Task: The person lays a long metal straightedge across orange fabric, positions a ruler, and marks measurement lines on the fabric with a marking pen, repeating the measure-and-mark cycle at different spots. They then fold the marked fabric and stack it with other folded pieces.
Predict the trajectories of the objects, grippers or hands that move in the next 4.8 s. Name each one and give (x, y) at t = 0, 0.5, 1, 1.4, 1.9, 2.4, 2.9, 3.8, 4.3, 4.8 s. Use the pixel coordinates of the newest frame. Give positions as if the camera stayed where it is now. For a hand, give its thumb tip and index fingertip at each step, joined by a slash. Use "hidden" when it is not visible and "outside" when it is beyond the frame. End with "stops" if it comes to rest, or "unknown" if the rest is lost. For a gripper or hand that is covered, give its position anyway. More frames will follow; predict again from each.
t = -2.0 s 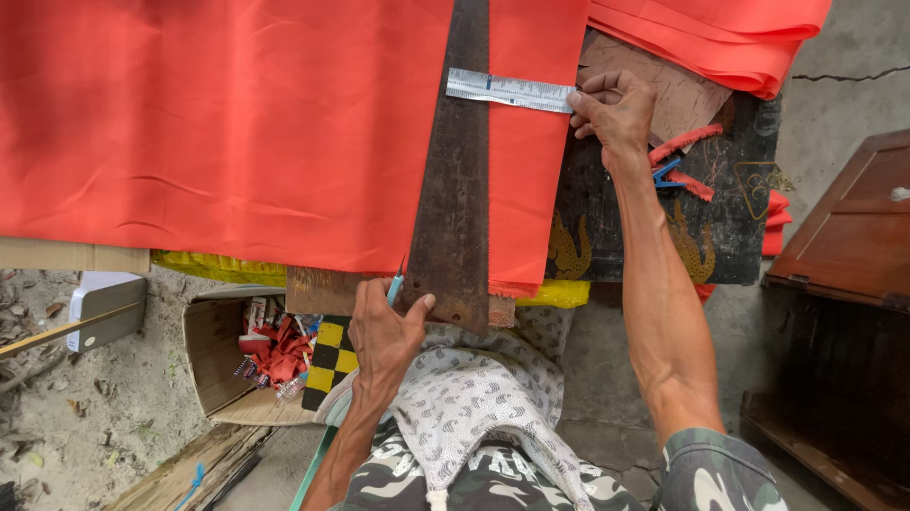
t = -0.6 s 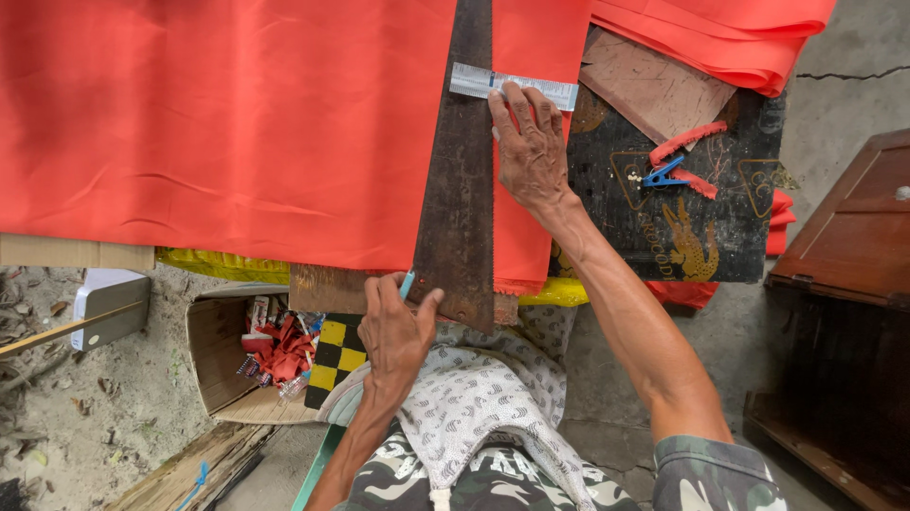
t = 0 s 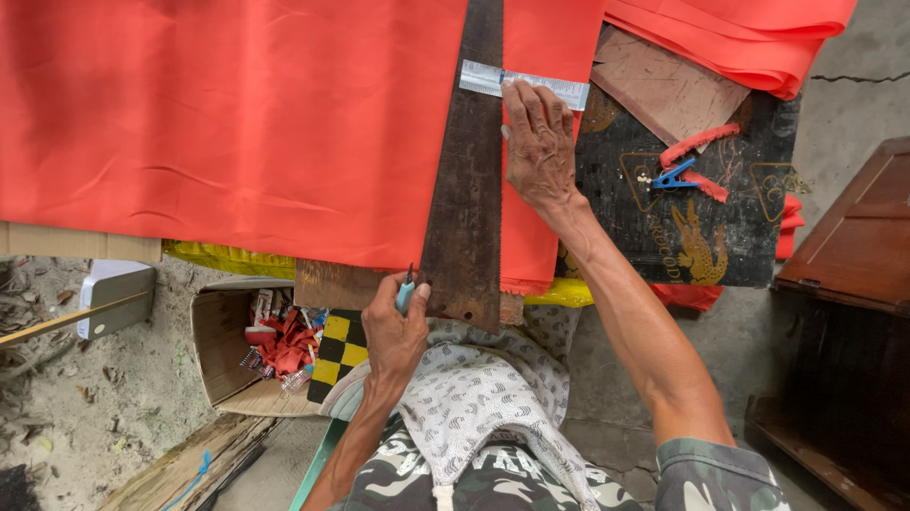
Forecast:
short silver ruler: (523, 87) (520, 86) (520, 86) (520, 85) (510, 143) (500, 262) (505, 260) (496, 257) (502, 246) outside
light blue pen-shaped cutter: (405, 294) (407, 290) (388, 295) (392, 293) (375, 276) (441, 222) (448, 219) (397, 226) (383, 194) outside
dark saw blade straightedge: (469, 173) (469, 173) (470, 173) (470, 173) (470, 173) (470, 173) (478, 156) stops
left hand: (426, 287)/(420, 289) (430, 286)/(424, 291) (414, 294)/(411, 304) (418, 289)/(406, 308) (405, 270)/(402, 277) (464, 243)/(456, 228) (470, 239)/(464, 229) (422, 239)/(413, 230) (413, 202)/(403, 192) outside/(436, 1)
right hand: (507, 129)/(506, 87) (499, 125)/(502, 84) (489, 136)/(490, 92) (559, 88)/(570, 72) (573, 160)/(572, 152) (550, 256)/(550, 242) (567, 274)/(558, 265) (559, 273)/(554, 259) (533, 245)/(537, 234) outside

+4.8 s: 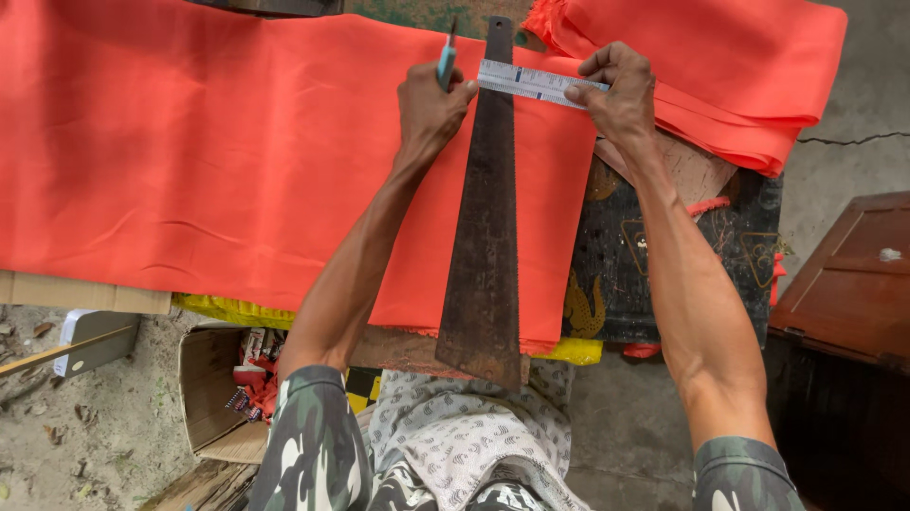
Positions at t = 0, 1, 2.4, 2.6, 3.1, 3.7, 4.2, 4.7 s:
light blue pen-shaped cutter: (446, 64) (506, 41) (422, 328) (422, 325) (424, 324) (461, 95) (438, 96) (439, 98)
left hand: (474, 85)/(458, 86) (513, 70)/(494, 70) (444, 325)/(418, 348) (444, 324)/(419, 342) (444, 324)/(421, 344) (451, 105)/(447, 65) (427, 106)/(432, 67) (455, 121)/(431, 68)
right hand: (572, 88)/(584, 69) (617, 87)/(626, 70) (525, 130)/(516, 116) (524, 132)/(516, 118) (522, 132)/(512, 116) (496, 163)/(504, 121) (494, 167)/(503, 123) (593, 104)/(622, 74)

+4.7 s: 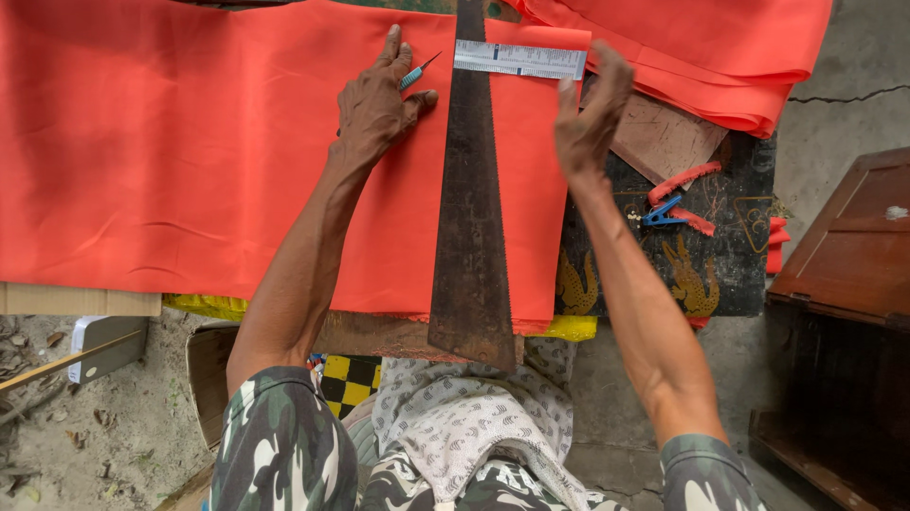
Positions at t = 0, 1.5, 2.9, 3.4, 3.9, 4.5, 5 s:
short silver ruler: (519, 60) (520, 60) (498, 279) (500, 283) (496, 279) (573, 149) (573, 149)
light blue pen-shaped cutter: (411, 78) (433, 30) (472, 240) (477, 238) (423, 232) (395, 145) (448, 22)
left hand: (430, 101)/(400, 48) (460, 48)/(429, 50) (472, 278)/(471, 264) (474, 275)/(474, 263) (437, 267)/(418, 253) (398, 145)/(409, 137) (451, 23)/(454, 19)
right hand: (568, 72)/(597, 39) (557, 56)/(592, 27) (554, 275)/(560, 260) (558, 276)/(566, 260) (556, 275)/(563, 260) (499, 174)/(514, 103) (478, 144)/(474, 23)

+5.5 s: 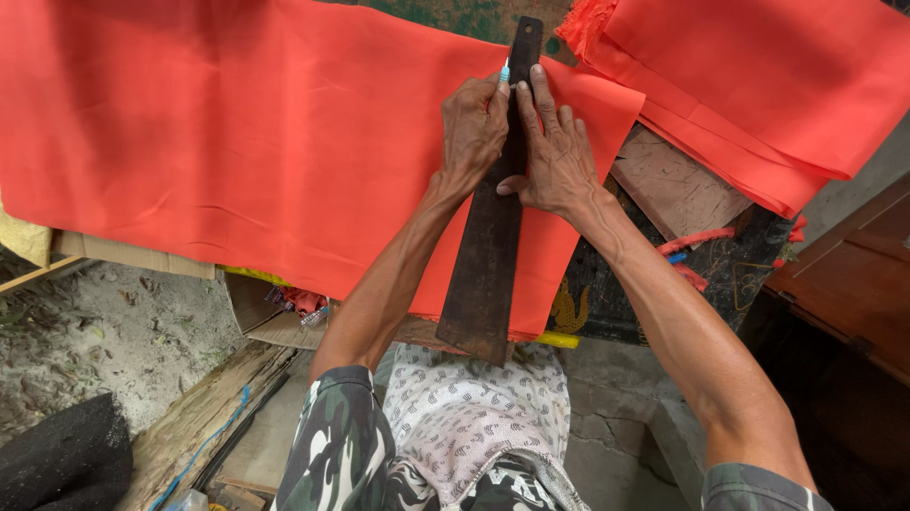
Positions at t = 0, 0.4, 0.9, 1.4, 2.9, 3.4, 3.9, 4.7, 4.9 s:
light blue pen-shaped cutter: (505, 75) (506, 76) (508, 80) (508, 84) (478, 184) (478, 185) (468, 220) (454, 262) (449, 279)
left hand: (503, 81)/(506, 87) (503, 83)/(503, 98) (510, 93)/(506, 97) (514, 91)/(511, 96) (475, 197)/(475, 190) (475, 198)/(477, 189) (466, 235)/(466, 230) (452, 276)/(450, 266) (447, 294)/(446, 291)
right hand: (505, 202)/(527, 85) (501, 204)/(527, 84) (504, 206)/(526, 86) (509, 204)/(528, 88) (508, 192)/(511, 135) (484, 277)/(500, 181) (483, 278)/(500, 182) (481, 303)/(476, 223) (471, 308)/(477, 223)

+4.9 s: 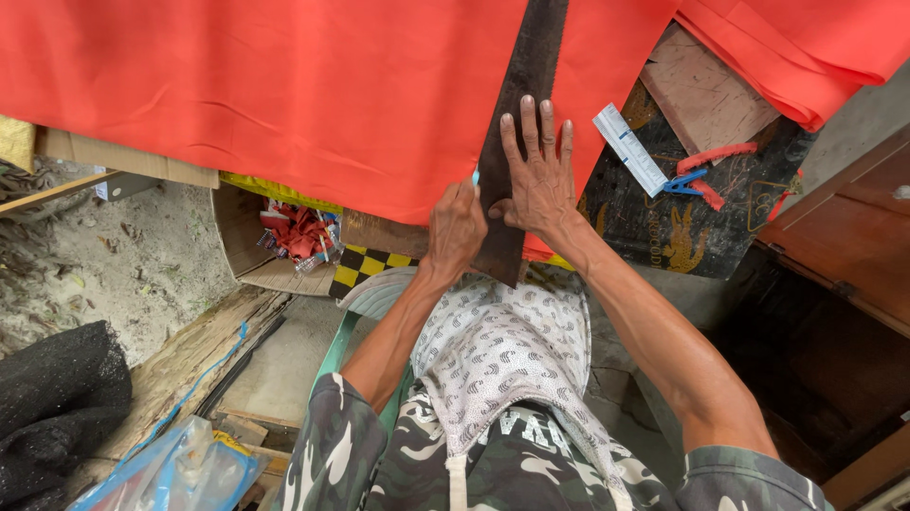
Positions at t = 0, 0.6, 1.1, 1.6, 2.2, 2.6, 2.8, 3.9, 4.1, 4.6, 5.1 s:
light blue pen-shaped cutter: (475, 179) (461, 220) (449, 255) (435, 268) outside outside outside outside outside outside outside
stack of folded orange fabric: (796, 35) (796, 35) (796, 35) (796, 35) (796, 35) (796, 35) (796, 35) outside outside outside outside
left hand: (473, 195)/(471, 192) (462, 226)/(459, 220) (448, 266)/(448, 255) (434, 268)/(434, 255) outside outside outside outside outside outside outside
right hand: (494, 216)/(508, 117) (479, 222)/(483, 127) (479, 224)/(482, 128) (486, 223)/(484, 129) (541, 117)/(551, 17) (795, 32)/(804, 19) outside outside outside outside outside

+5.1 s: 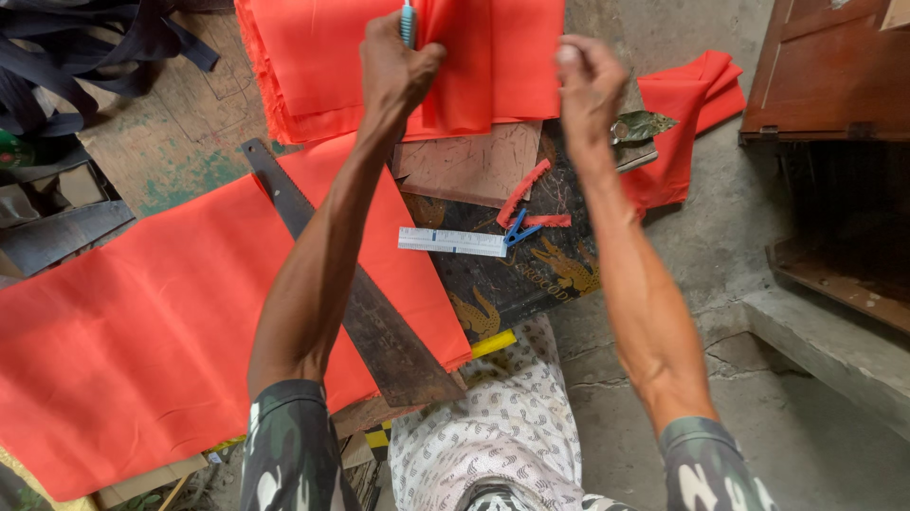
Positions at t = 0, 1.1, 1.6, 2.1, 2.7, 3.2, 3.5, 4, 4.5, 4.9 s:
light blue pen-shaped cutter: (408, 27) (261, 370) (175, 291) (183, 257) (193, 215) hidden hidden hidden hidden (324, 394)
long orange fabric sheet: (192, 335) (192, 335) (192, 335) (183, 338) (170, 349) (152, 362) (145, 366) (133, 389) (117, 417) (117, 417)
stack of folded orange fabric: (398, 51) (411, 110) stops
left hand: (430, 43)/(415, 42) (264, 349)/(279, 337) (196, 285)/(181, 277) (208, 220)/(202, 213) (208, 228)/(206, 220) (189, 244)/(191, 235) (188, 243)/(192, 234) unknown
right hand: (560, 42)/(556, 36) (423, 221)/(420, 190) (337, 330)/(288, 284) (347, 318)/(296, 274) (347, 320)/(297, 275) (347, 319)/(291, 276) (345, 320)/(289, 277) (342, 322)/(280, 283) (346, 323)/(294, 329) (360, 373)/(308, 346)

